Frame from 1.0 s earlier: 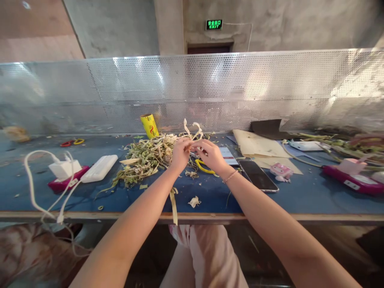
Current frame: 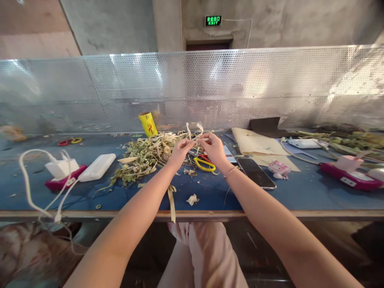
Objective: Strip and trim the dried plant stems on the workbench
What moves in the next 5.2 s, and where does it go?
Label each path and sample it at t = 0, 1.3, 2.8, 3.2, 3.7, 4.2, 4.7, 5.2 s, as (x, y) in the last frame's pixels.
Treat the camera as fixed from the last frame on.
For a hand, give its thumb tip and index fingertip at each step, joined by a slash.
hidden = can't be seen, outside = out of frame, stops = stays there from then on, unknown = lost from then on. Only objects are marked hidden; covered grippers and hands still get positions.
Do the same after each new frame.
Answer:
left hand: (195, 142)/(192, 148) (187, 139)/(179, 149) (194, 143)/(187, 152) (199, 148)/(187, 152) (199, 148)/(190, 152) (195, 142)/(193, 150) (194, 141)/(194, 149) (195, 141)/(195, 146)
right hand: (198, 139)/(200, 141) (197, 151)/(199, 145) (199, 142)/(203, 131) (196, 144)/(198, 139) (196, 144)/(197, 141) stops

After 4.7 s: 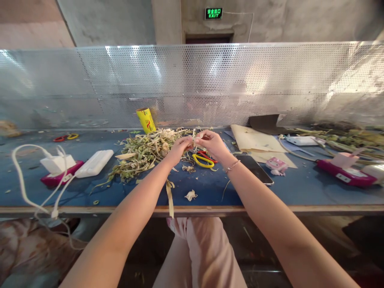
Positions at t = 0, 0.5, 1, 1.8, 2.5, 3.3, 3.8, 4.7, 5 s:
left hand: (192, 137)/(192, 145) (193, 137)/(193, 142) (193, 135)/(194, 139) (194, 141)/(193, 141) (197, 138)/(194, 142) (193, 144)/(192, 143) (188, 145)/(196, 141) (196, 142)/(197, 139) (198, 142)/(198, 140)
right hand: (194, 140)/(199, 139) (195, 138)/(198, 137) (193, 140)/(196, 140) (197, 135)/(200, 139) (198, 134)/(194, 136) (192, 143)/(194, 146) (195, 137)/(197, 140) (197, 137)/(199, 141) (195, 143)/(197, 145)

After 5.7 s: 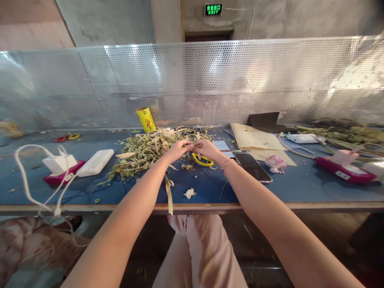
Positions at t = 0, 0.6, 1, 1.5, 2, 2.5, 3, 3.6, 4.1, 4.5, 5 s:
left hand: (194, 147)/(195, 146) (193, 149)/(195, 144) (193, 147)/(195, 143) (194, 146)/(195, 141) (192, 144)/(193, 139) (192, 143)/(192, 139) (193, 143)/(193, 138) (192, 142)/(193, 138) (190, 142)/(194, 140) stops
right hand: (192, 150)/(192, 152) (193, 146)/(193, 151) (192, 142)/(194, 146) (194, 142)/(193, 140) (193, 143)/(190, 141) (193, 145)/(191, 140) (195, 143)/(192, 141) (194, 142)/(193, 140) (191, 142)/(192, 141) (193, 142)/(192, 143) (191, 146)/(193, 147)

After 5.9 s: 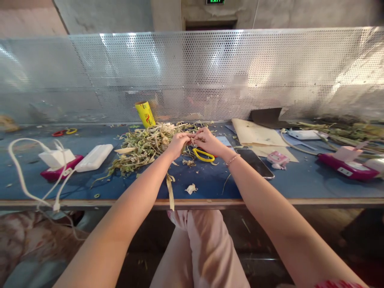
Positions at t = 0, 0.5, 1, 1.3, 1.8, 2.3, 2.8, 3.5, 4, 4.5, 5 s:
pale dried plant strip: (193, 139) (197, 135) (197, 132) (195, 133) (191, 135) (189, 135) (193, 134) (199, 131) (198, 131) (199, 131) (195, 133)
left hand: (192, 139)/(196, 138) (195, 139)/(196, 133) (194, 137)/(193, 131) (196, 138)/(189, 129) (189, 127)/(186, 134) (187, 126)/(185, 132) (187, 126)/(186, 133) (195, 136)/(189, 136) (196, 136)/(191, 138) (195, 135)/(188, 138) (187, 128)/(187, 130)
right hand: (193, 141)/(194, 146) (193, 142)/(195, 134) (200, 128)/(200, 131) (201, 129)/(201, 133) (195, 134)/(197, 136) (194, 135)/(195, 137) (199, 130)/(200, 132) (208, 123)/(208, 127) (206, 126)/(206, 127) (207, 126)/(206, 128) (203, 129)/(202, 130)

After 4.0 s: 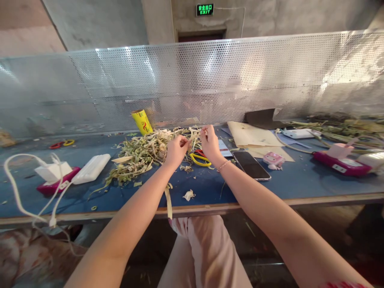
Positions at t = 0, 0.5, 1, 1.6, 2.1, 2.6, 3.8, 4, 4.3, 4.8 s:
pale dried plant strip: (194, 137) (194, 137) (191, 139) (186, 142) (187, 142) (184, 143) (188, 141) (186, 142) (185, 143) (188, 141)
left hand: (192, 142)/(188, 144) (190, 141)/(184, 145) (183, 135)/(183, 137) (180, 137)/(179, 138) (183, 140)/(182, 142) (181, 139)/(180, 141) (183, 136)/(183, 139) (184, 136)/(184, 139) (181, 135)/(182, 139) (180, 134)/(180, 136)
right hand: (202, 131)/(201, 133) (202, 131)/(202, 134) (198, 135)/(198, 136) (192, 139)/(192, 140) (191, 139)/(192, 141) (187, 143)/(187, 144) (193, 137)/(191, 137) (189, 142)/(190, 143) (189, 143)/(190, 146) unknown

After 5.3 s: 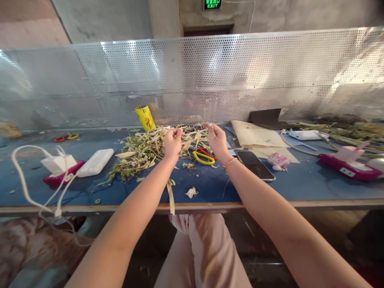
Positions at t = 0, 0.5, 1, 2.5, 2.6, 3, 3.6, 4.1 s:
left hand: (182, 129)/(182, 132) (183, 131)/(183, 133) (190, 134)/(189, 136) (189, 137)/(188, 139) (189, 137)/(189, 139) (186, 138)/(185, 139) (187, 137)/(185, 141) (189, 135)/(183, 140)
right hand: (209, 125)/(201, 127) (197, 135)/(196, 138) (196, 136)/(195, 140) (191, 136)/(193, 140) (192, 137)/(193, 140) (192, 137)/(193, 140) (191, 140)/(192, 143) (190, 140)/(191, 143)

